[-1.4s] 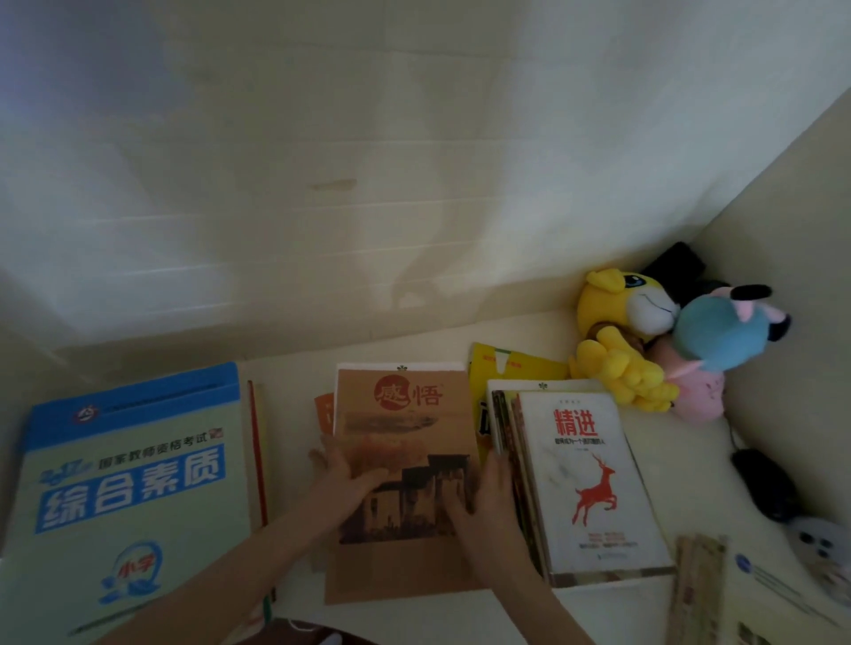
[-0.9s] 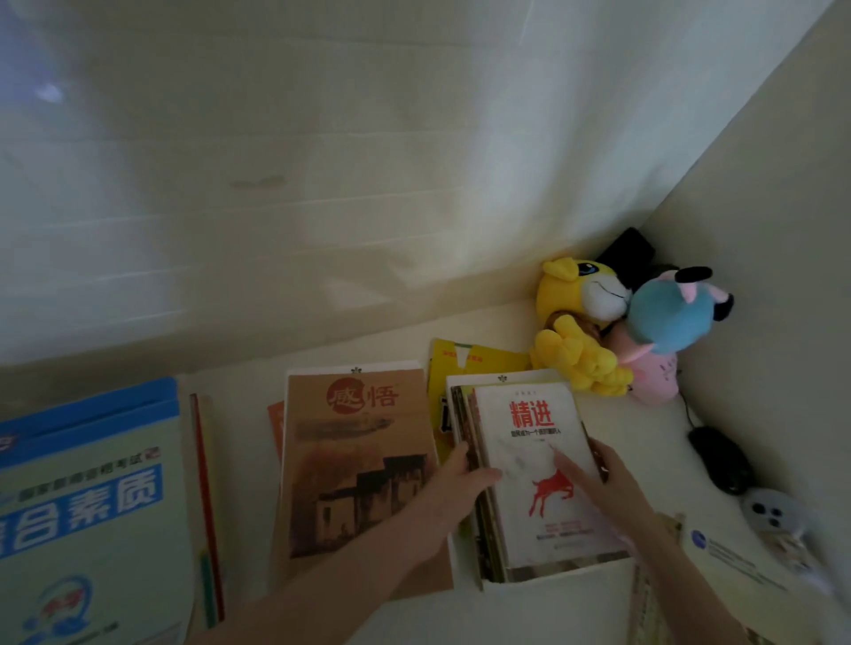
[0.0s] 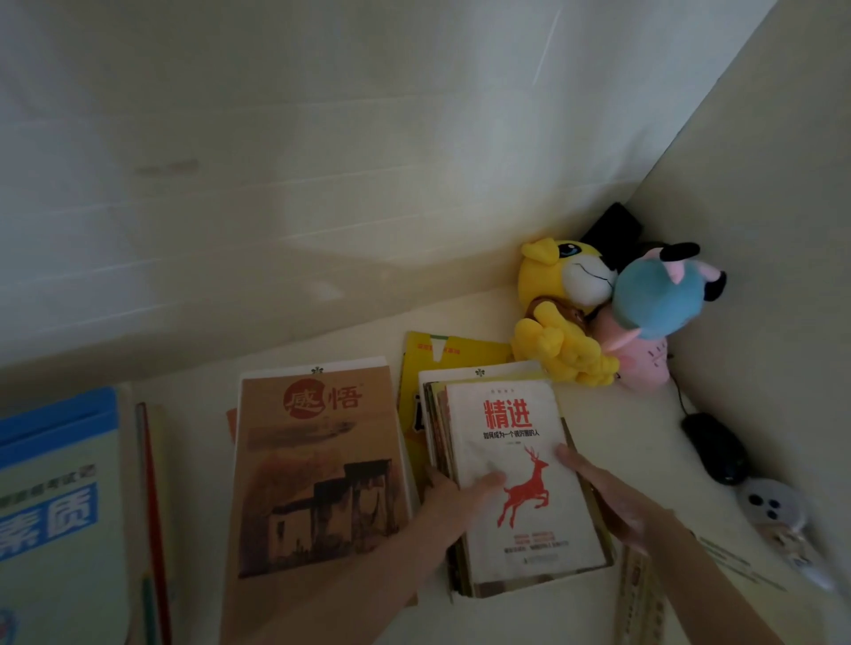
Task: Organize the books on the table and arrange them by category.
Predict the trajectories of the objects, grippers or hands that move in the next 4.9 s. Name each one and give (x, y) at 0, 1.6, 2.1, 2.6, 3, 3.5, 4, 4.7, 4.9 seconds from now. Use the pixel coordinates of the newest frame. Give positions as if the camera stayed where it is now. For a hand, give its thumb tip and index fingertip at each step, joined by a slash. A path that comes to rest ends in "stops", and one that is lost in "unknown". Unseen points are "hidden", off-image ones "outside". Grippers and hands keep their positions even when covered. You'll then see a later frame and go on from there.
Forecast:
stack of books topped by white book with red deer: (519, 479) hidden hidden (565, 495) (557, 452) stops
yellow exam workbook with orange pyramid: (439, 359) (454, 441) (485, 409) (471, 382) (416, 432) (283, 509) (302, 515) (296, 512) (296, 512)
pale green and blue exam book: (56, 532) (56, 532) (56, 532) (56, 532) (56, 532) (56, 532) (56, 532) (51, 572) (59, 569)
left hand: (515, 472)/(441, 462) (443, 409)/(451, 397) (489, 364)/(487, 364) (450, 288)/(465, 273) (353, 323)/(384, 295) (198, 462)/(199, 432) (200, 479)/(204, 436) outside outside

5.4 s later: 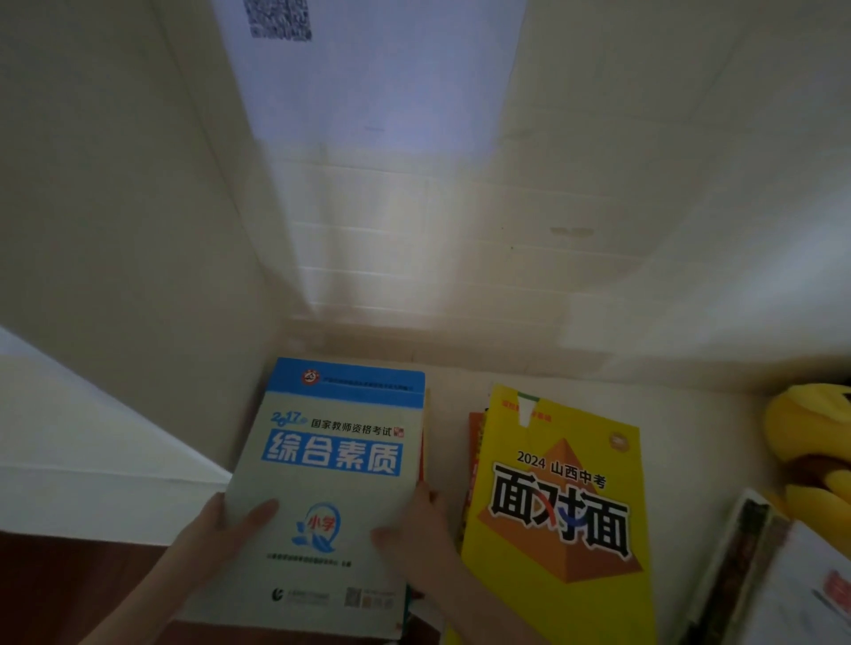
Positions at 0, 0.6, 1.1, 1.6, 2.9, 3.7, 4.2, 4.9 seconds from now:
pale green and blue exam book: (326, 489) (336, 489) (387, 481) (609, 528) (576, 547) (577, 546) (578, 547) (593, 555)
left hand: (280, 502)/(247, 514) (274, 515)/(267, 500) (334, 517)/(325, 442) (569, 547)/(527, 456) (504, 575)/(470, 472) (537, 570)/(486, 491) (510, 563)/(498, 508) (515, 566)/(489, 490)
right hand: (375, 530)/(404, 487) (393, 535)/(396, 471) (420, 521)/(435, 488) (635, 575)/(645, 540) (605, 640)/(672, 527) (615, 604)/(627, 577) (612, 608)/(629, 577) outside/(629, 601)

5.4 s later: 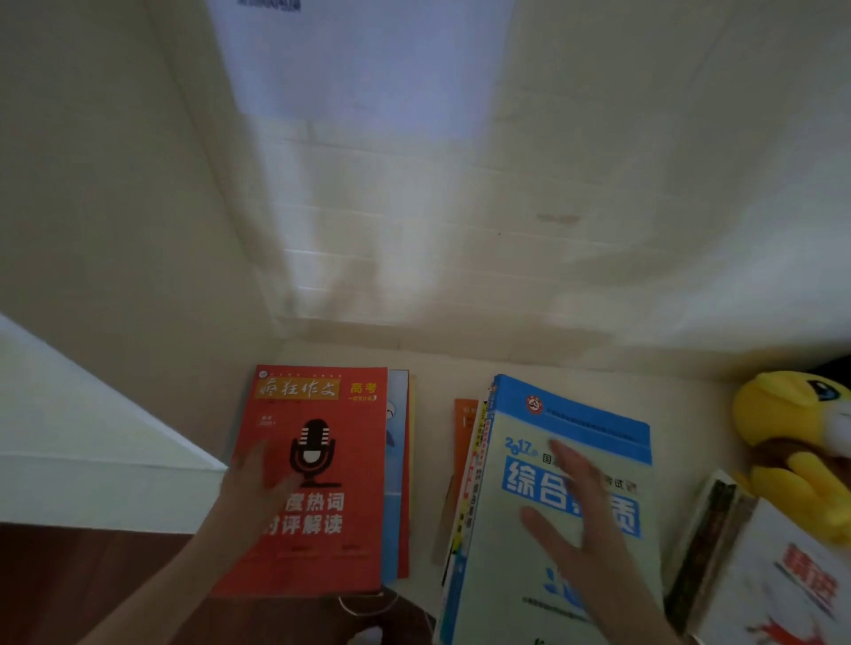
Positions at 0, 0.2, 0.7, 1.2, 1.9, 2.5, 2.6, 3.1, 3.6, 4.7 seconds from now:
red magazine with microphone: (311, 473) (307, 475) (298, 478) (520, 474) (562, 541) (563, 542) (567, 541) (567, 533) stops
blue book with umbrella: (395, 468) (395, 468) (395, 468) (395, 468) (395, 468) (395, 468) (395, 468) (325, 475) (317, 476) (572, 510)
left hand: (312, 477)/(293, 442) (261, 517)/(221, 477) (265, 493)/(247, 473) (472, 478)/(458, 439) (486, 537)/(477, 472) (496, 534)/(464, 466) (484, 522)/(443, 458) (264, 508)/(234, 488) (284, 498)/(260, 506) (510, 537)/(497, 498)
right hand: (507, 502)/(538, 438) (372, 492)/(387, 443) (335, 497)/(350, 465) (559, 508)/(573, 449) (612, 564)/(631, 520) (607, 565)/(647, 525) (615, 551)/(638, 496) (351, 483)/(385, 441) (336, 508)/(385, 442) (627, 516)/(634, 480)

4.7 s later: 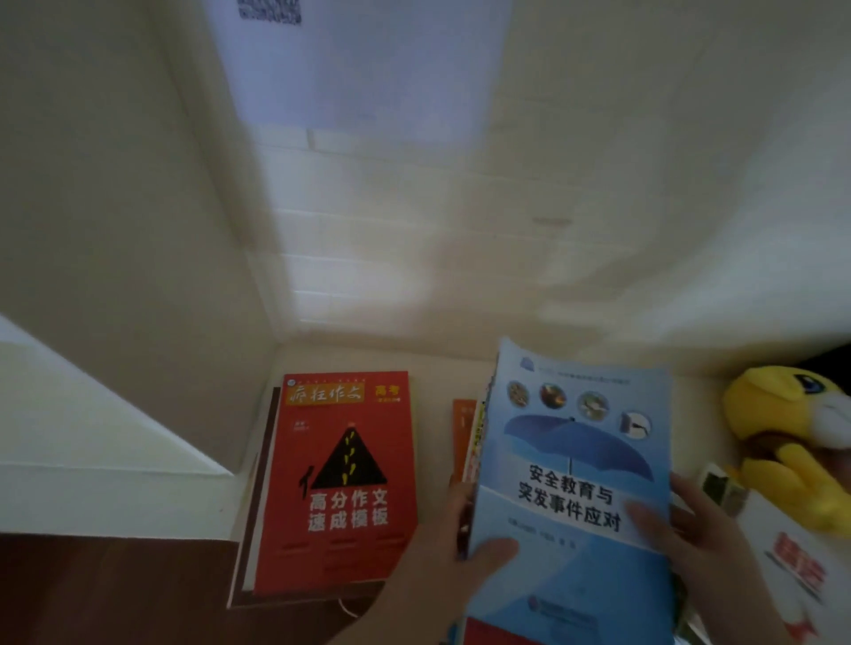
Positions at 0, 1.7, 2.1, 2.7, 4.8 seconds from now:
blue book with umbrella: (572, 505) (571, 541) stops
red magazine with black road triangle: (340, 476) (340, 476) (345, 473) (342, 472) (619, 499)
left hand: (512, 533)/(498, 495) (484, 565)/(481, 554) (303, 486)/(286, 446) (315, 491)/(290, 445) (426, 464)/(423, 433)
right hand: (624, 510)/(630, 475) (609, 553)/(627, 521) (431, 467)/(438, 416) (350, 499)/(418, 417) (685, 514)/(668, 464)

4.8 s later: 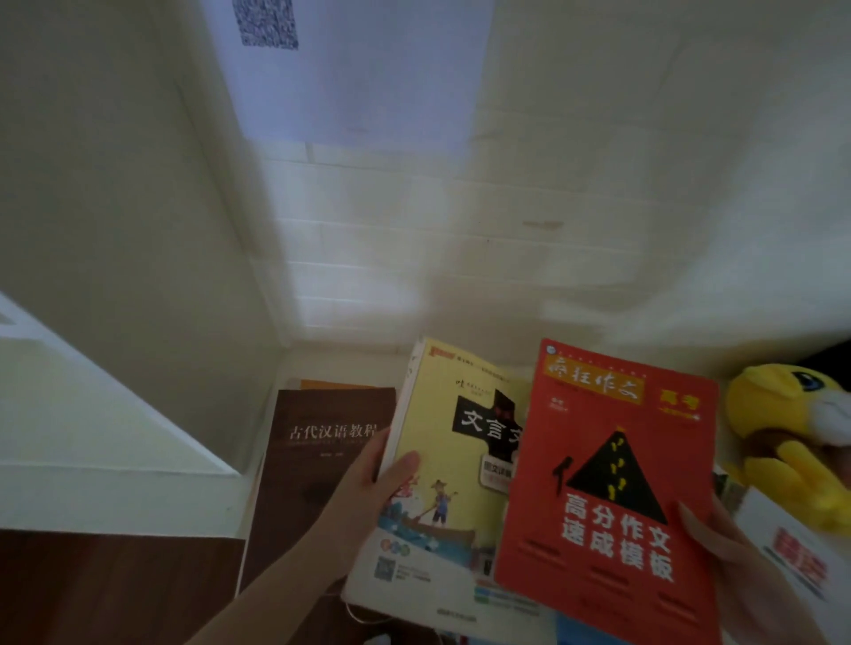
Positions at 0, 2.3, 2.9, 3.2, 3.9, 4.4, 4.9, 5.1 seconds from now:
red magazine with black road triangle: (612, 492) (584, 531) (585, 524) (579, 528) stops
left hand: (421, 457)/(420, 429) (554, 522)/(490, 436) (532, 509)/(493, 440) (535, 518)/(494, 441) outside/(514, 507) outside/(533, 536) (528, 637)/(538, 544) (527, 634)/(541, 543)
right hand: (675, 505)/(660, 456) (614, 492)/(656, 453) (624, 520)/(643, 515) (623, 525)/(642, 520) (535, 408)/(542, 390) (526, 410)/(533, 389) stops

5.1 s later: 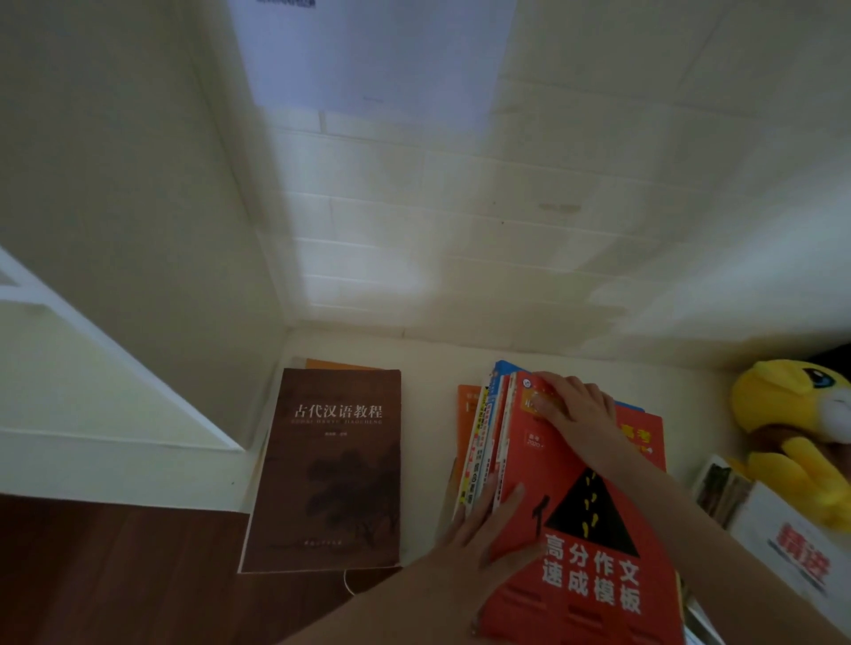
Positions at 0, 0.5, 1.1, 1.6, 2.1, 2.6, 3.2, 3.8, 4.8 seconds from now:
dark brown textbook with tree: (330, 465) (330, 465) (330, 465) (331, 464) (337, 450) (509, 448) (613, 538) (609, 536) (605, 526)
left hand: (527, 616)/(545, 529) (526, 580)/(532, 484) (328, 486)/(276, 415) (330, 461)/(284, 428) (296, 445)/(284, 407) (451, 425)/(422, 371) (546, 500)/(511, 433) (536, 498)/(501, 427) (425, 425)/(376, 374)
right hand: (537, 395)/(536, 372) (536, 422)/(541, 374) (351, 470)/(384, 390) (339, 490)/(413, 426) (378, 452)/(393, 416) (558, 466)/(566, 385) (659, 577)/(654, 485) (692, 619)/(672, 490) (621, 443)/(695, 392)

